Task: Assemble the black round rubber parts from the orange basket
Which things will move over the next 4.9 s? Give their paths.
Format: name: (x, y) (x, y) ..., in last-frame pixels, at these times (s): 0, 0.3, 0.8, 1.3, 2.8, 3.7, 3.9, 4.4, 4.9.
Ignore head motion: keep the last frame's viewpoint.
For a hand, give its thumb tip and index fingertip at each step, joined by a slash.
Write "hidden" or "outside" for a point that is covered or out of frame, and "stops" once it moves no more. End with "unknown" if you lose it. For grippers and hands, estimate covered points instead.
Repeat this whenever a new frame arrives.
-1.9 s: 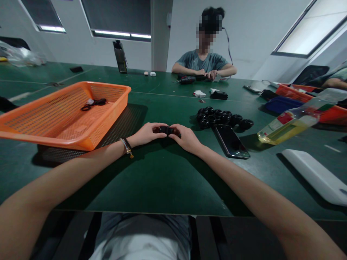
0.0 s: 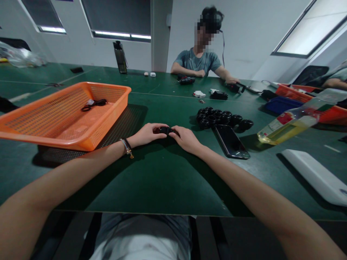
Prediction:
left hand: (167, 136)/(169, 128) (167, 136)/(169, 127) (167, 136)/(169, 127) (167, 137)/(170, 128) (168, 138)/(169, 130) (167, 140)/(168, 131) (168, 139)/(168, 131) (167, 133)/(165, 135) (167, 135)/(167, 133)

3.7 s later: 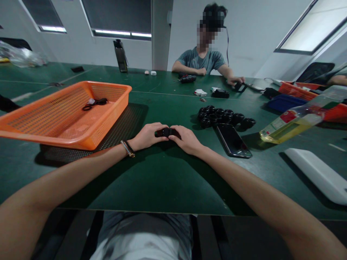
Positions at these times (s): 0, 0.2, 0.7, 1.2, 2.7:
left hand: (168, 139)/(169, 130) (169, 138)/(169, 130) (168, 132)/(166, 134) stops

